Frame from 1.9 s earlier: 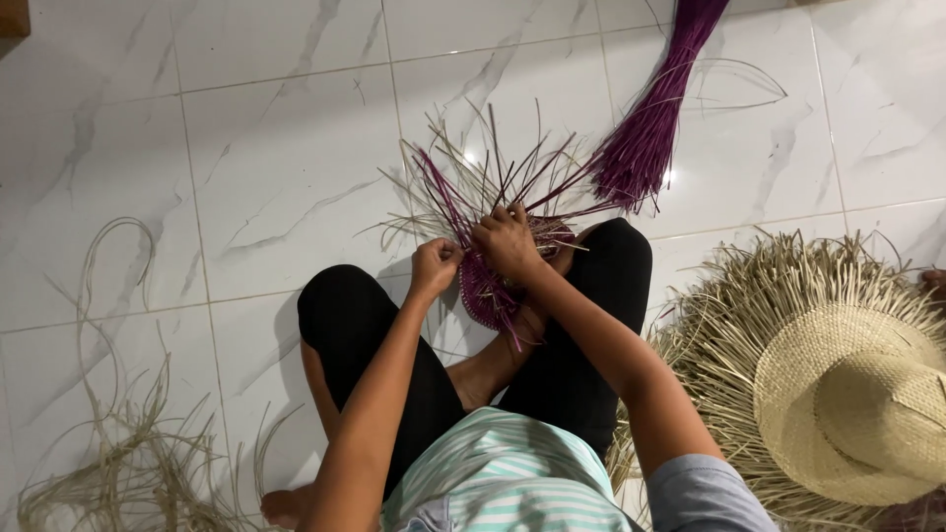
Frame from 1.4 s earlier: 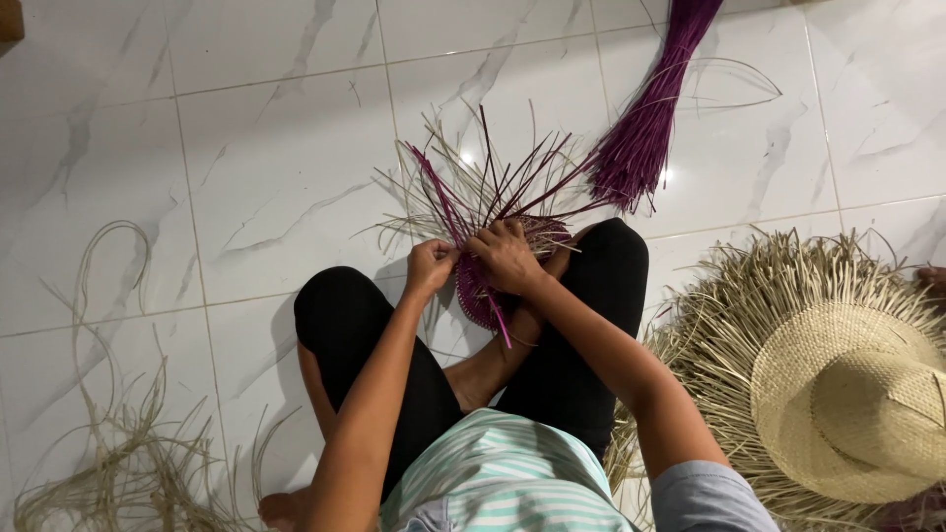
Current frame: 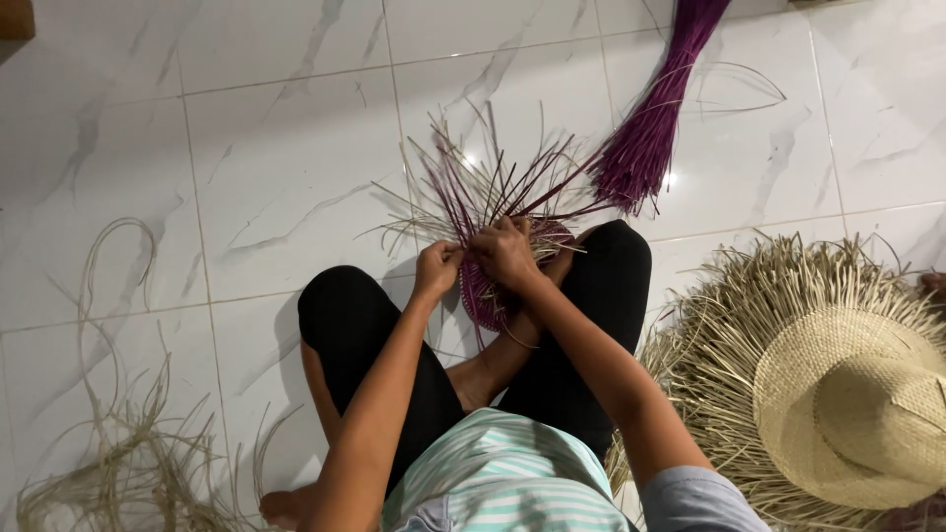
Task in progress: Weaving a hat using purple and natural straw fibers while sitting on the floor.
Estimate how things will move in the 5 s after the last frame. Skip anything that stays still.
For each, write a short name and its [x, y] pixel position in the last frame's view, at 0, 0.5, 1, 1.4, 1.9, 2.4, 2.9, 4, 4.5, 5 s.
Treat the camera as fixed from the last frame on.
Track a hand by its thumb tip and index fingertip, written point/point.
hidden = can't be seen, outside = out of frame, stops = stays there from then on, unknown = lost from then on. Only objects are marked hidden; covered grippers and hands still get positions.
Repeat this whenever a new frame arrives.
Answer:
right hand: [469, 254]/[477, 251] [467, 245]/[479, 238] [478, 249]/[479, 248] [472, 249]/[478, 239] [480, 268]/[482, 265] [465, 264]/[468, 263] [459, 245]/[459, 240] [469, 264]/[473, 255] [467, 250]/[477, 247] [471, 259]/[473, 257]

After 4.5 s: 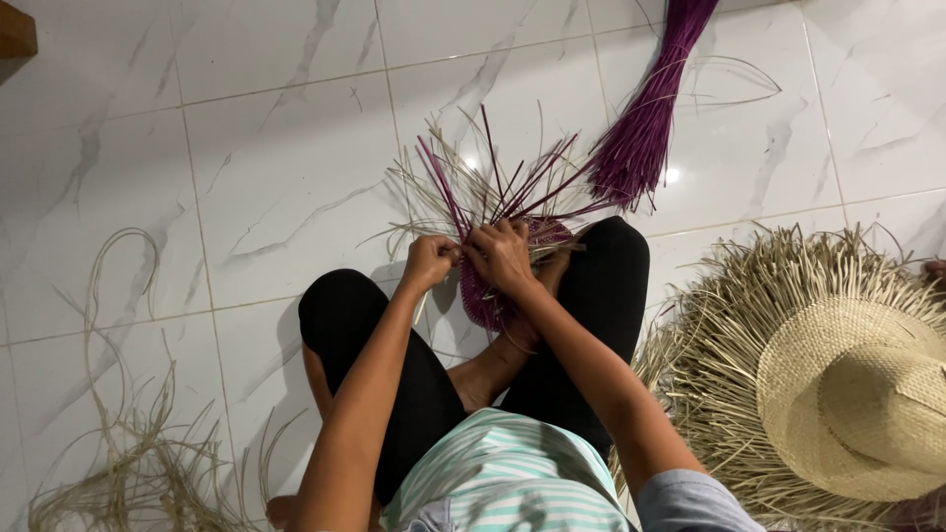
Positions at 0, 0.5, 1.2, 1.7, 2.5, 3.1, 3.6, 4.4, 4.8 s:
right hand: [464, 249]/[473, 245] [468, 257]/[470, 255] [471, 246]/[478, 244] [530, 220]/[542, 221] [467, 242]/[476, 243] [546, 208]/[548, 204] [474, 236]/[478, 233] [470, 252]/[476, 251] [465, 247]/[478, 244]

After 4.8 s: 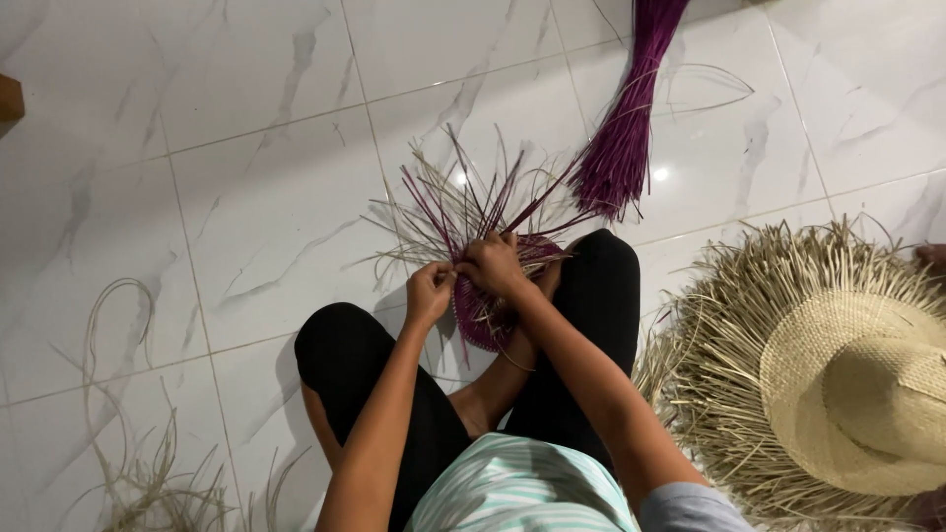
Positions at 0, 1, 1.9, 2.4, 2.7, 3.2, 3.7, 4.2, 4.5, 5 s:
right hand: [457, 269]/[470, 265] [459, 258]/[468, 258] [468, 284]/[476, 280] [465, 260]/[473, 250] [474, 285]/[480, 279] [477, 271]/[479, 267] [417, 300]/[411, 301] [457, 272]/[465, 264] [456, 241]/[470, 241] [457, 253]/[466, 250]

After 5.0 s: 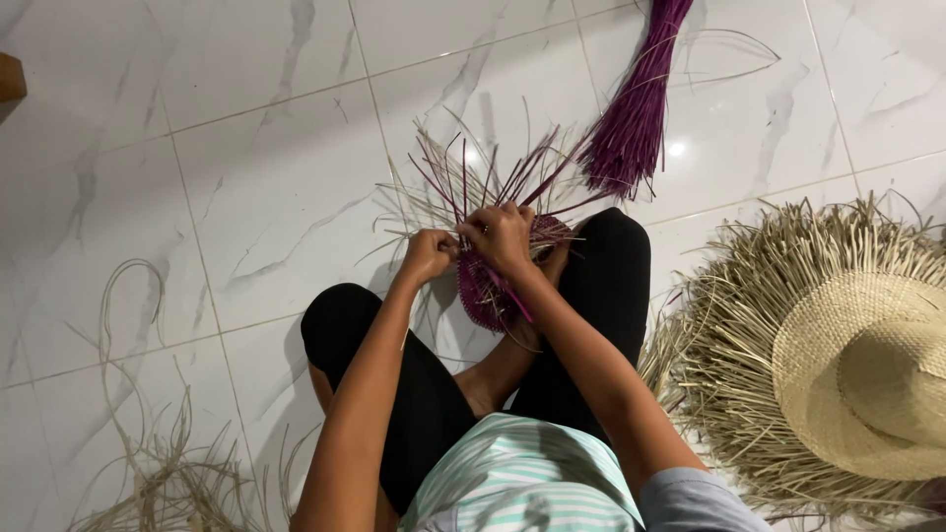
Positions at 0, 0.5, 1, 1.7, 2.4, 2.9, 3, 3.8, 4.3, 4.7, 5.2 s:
right hand: [462, 233]/[472, 230] [462, 246]/[471, 245] [463, 259]/[466, 258] [476, 243]/[484, 243] [500, 224]/[498, 212] [466, 240]/[476, 237] [467, 244]/[481, 242] [530, 202]/[532, 190] [465, 262]/[465, 245] [454, 244]/[469, 238] [462, 236]/[467, 231]

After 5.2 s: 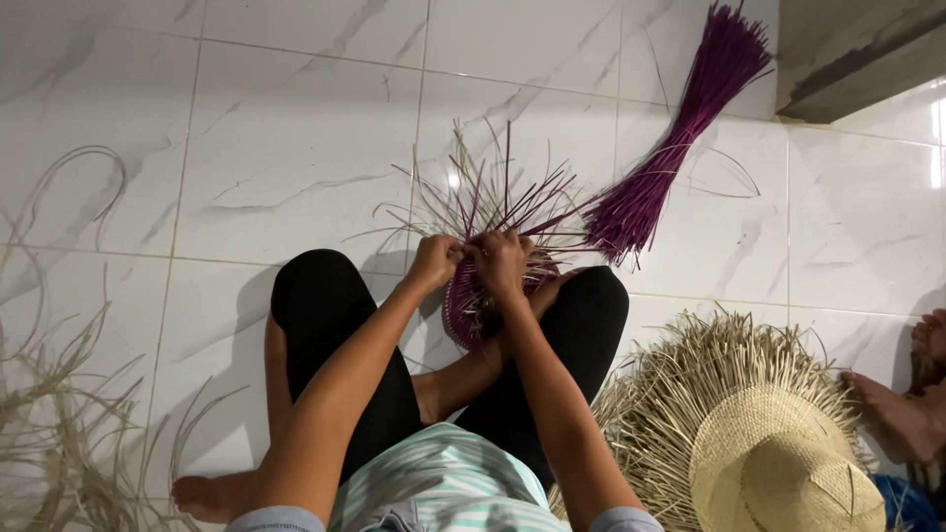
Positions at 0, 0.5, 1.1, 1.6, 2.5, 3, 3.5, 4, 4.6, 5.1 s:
right hand: [467, 249]/[474, 246] [465, 268]/[473, 265] [467, 253]/[478, 250] [474, 261]/[475, 258] [478, 247]/[486, 245] [479, 290]/[481, 283] [485, 261]/[487, 255] [459, 248]/[459, 241] [485, 236]/[493, 235] [473, 253]/[482, 253]

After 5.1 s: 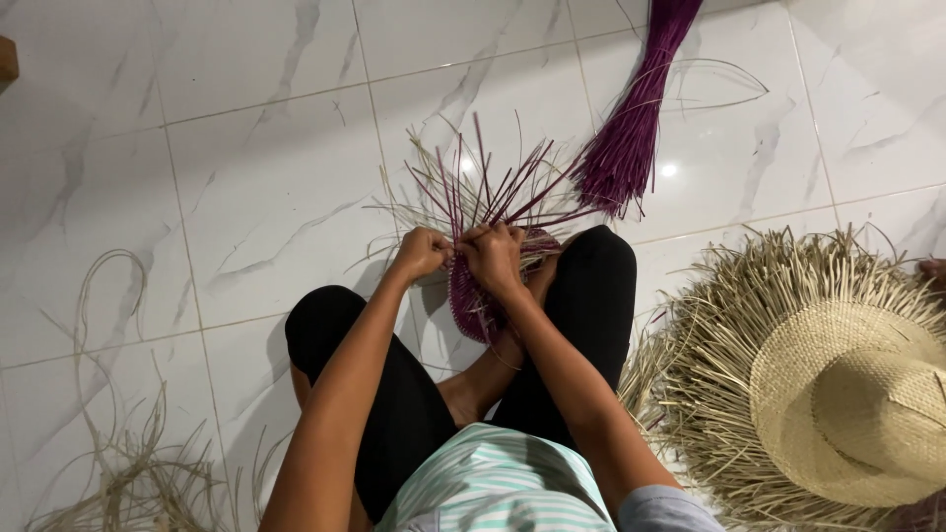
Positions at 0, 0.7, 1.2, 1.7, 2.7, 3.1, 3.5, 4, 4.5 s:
right hand: [459, 250]/[467, 247] [457, 263]/[456, 262] [469, 253]/[474, 249] [509, 221]/[510, 215] [486, 241]/[497, 239] [490, 235]/[487, 229] [464, 250]/[470, 246] stops

